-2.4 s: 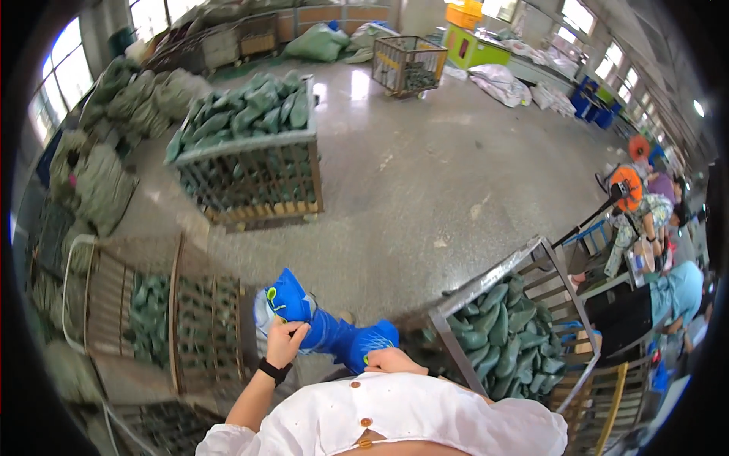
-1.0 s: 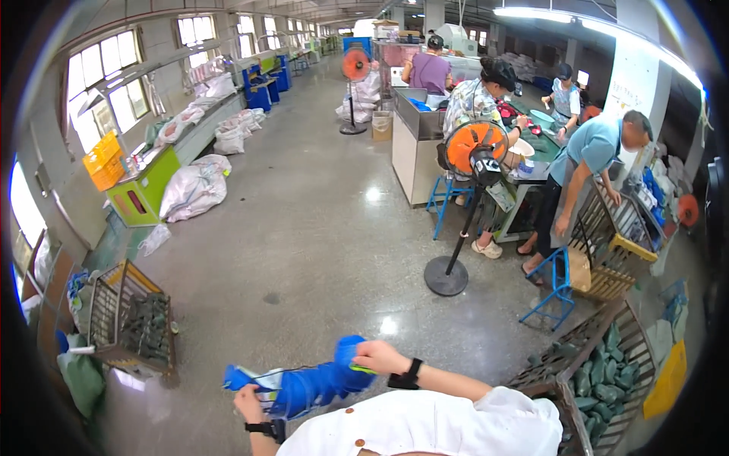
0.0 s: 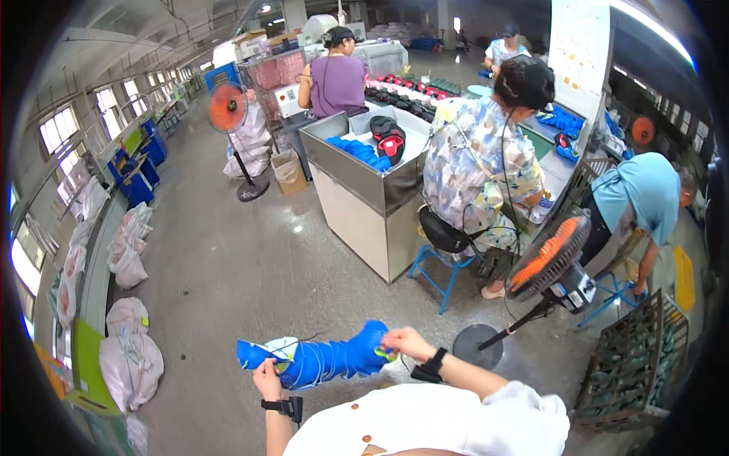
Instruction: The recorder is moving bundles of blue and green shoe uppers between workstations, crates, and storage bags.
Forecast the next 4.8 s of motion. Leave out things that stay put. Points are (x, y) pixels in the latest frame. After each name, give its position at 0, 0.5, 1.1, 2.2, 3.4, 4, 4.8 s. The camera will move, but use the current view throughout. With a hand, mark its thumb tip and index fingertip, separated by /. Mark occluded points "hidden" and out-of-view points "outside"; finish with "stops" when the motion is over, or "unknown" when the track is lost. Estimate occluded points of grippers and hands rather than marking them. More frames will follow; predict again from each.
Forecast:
bundle of blue shoe uppers: (317, 360) (281, 230) (340, 122) (362, 138) (362, 152) (377, 161) (377, 161)
black and red shoe upper: (391, 145) (391, 145) (391, 145) (391, 145) (391, 145) (407, 151) (425, 118)
left hand: (267, 360)/(276, 363) (240, 222)/(246, 229) (316, 122)/(315, 124) (335, 136)/(343, 130) (361, 131)/(366, 134) (400, 149)/(407, 147) (417, 120)/(415, 122)
right hand: (383, 342)/(381, 347) (337, 196)/(333, 202) (377, 162)/(381, 165) (323, 224)/(322, 232) (282, 386)/(275, 386) (320, 285)/(316, 293) (332, 270)/(331, 281)

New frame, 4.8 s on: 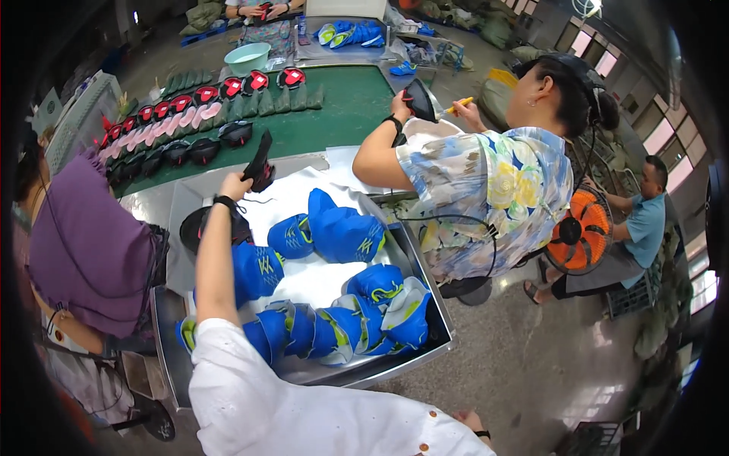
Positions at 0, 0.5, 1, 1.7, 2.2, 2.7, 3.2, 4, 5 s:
black string: hidden hidden hidden hidden (551, 394) (592, 343) (613, 325) (592, 212) (509, 96)
black and red shoe upper: (259, 165) (299, 191) (324, 189) (346, 210) (346, 210) hidden hidden hidden hidden
left hand: (252, 181)/(249, 185) (312, 235)/(315, 233) (313, 216)/(328, 211) (348, 273)/(356, 271) (539, 399)/(542, 399) (592, 346)/(594, 343) (605, 334)/(610, 323) (589, 207)/(589, 207) (502, 88)/(504, 91)
right hand: (456, 417)/(461, 418) (451, 437)/(454, 437) (442, 434)/(443, 438) (466, 407)/(464, 409) (566, 386)/(560, 389) (607, 358)/(604, 357) (616, 335)/(614, 333) (612, 221)/(610, 223) (506, 118)/(499, 110)

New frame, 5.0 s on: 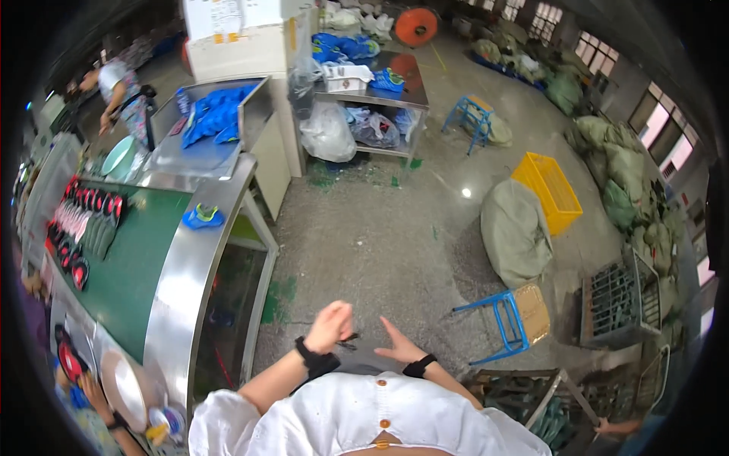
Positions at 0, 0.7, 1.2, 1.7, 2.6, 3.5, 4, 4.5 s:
black string: (346, 340) (393, 141) (449, 106) (468, 103) (437, 77) (310, 39) (285, 68) hidden
left hand: (348, 307)/(345, 319) (382, 125)/(386, 131) (446, 112)/(441, 115) (465, 90)/(469, 96) (437, 74)/(433, 73) (311, 38)/(307, 37) (288, 61)/(276, 69) (270, 62)/(267, 64)
right hand: (376, 351)/(382, 320) (411, 144)/(408, 142) (455, 101)/(454, 103) (471, 109)/(467, 108) (441, 80)/(436, 82) (411, 94)/(395, 88) stops

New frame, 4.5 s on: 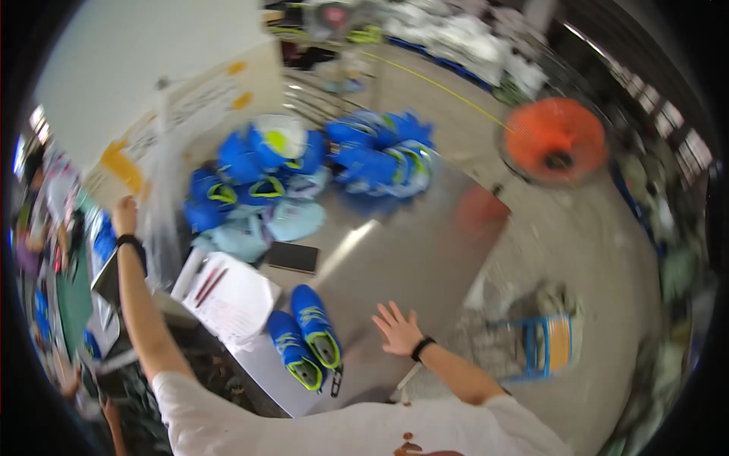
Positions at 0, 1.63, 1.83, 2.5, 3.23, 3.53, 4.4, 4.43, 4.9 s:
left hand: (134, 202)/(135, 201) outside outside outside/(489, 455) outside outside outside outside outside
right hand: (387, 348)/(377, 316) outside outside outside outside outside outside outside outside

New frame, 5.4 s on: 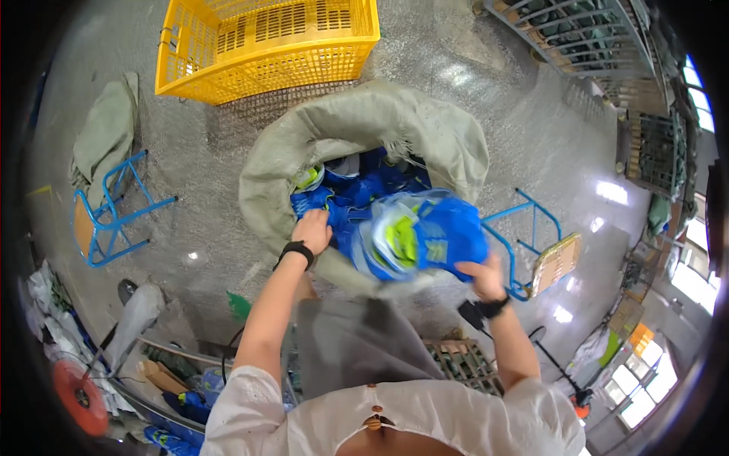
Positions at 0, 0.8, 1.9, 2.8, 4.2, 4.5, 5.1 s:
bundle of blue shoe uppers: (419, 236) (524, 317) hidden (48, 339) (90, 409) (130, 426) (150, 420)
bundle of blue shoe uppers: (328, 199) (364, 226) hidden outside (210, 449) outside outside
left hand: (328, 227)/(324, 215) (353, 241)/(350, 231) unknown
right hand: (459, 267)/(461, 241) (589, 382)/(602, 366) unknown

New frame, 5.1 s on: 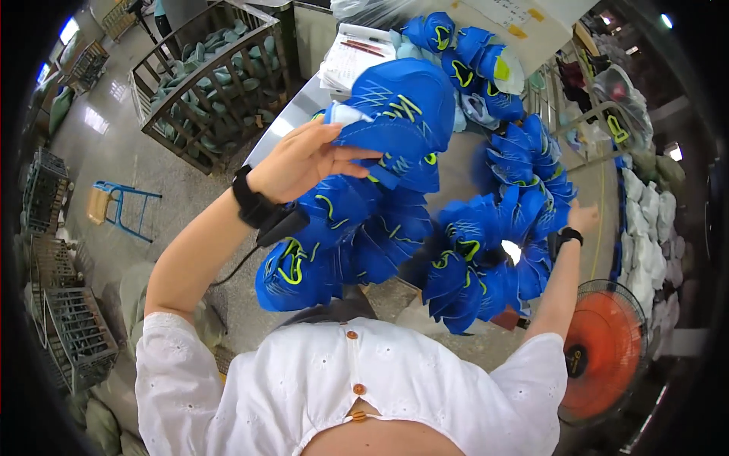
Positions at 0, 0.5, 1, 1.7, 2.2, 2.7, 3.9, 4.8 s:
bundle of blue shoe uppers: (492, 256) (480, 268) stops
bundle of blue shoe uppers: (359, 188) (373, 181) (399, 226) (484, 228) (500, 189) (470, 81) (375, 180) (353, 178)
pair of blue shoes: (344, 130) (344, 130) (344, 130) (338, 131) (319, 115) (315, 96) (308, 99) (308, 99)
black thread snips: hidden hidden (305, 171) (305, 171) (305, 171) (305, 171) (289, 236) (254, 202)
left hand: (335, 121)/(363, 113) (385, 189)/(397, 165) (363, 320)/(391, 303) (340, 158)/(334, 139) (322, 136)/(313, 121) (326, 121)/(319, 93) (298, 242)/(288, 240) (275, 209)/(264, 196)
right hand: (576, 199)/(587, 201) (311, 215)/(317, 213) (410, 229)/(393, 212) (553, 210)/(541, 208) (557, 161)/(553, 159) (528, 34)/(512, 21) (425, 238)/(420, 230) (402, 257)/(412, 249)

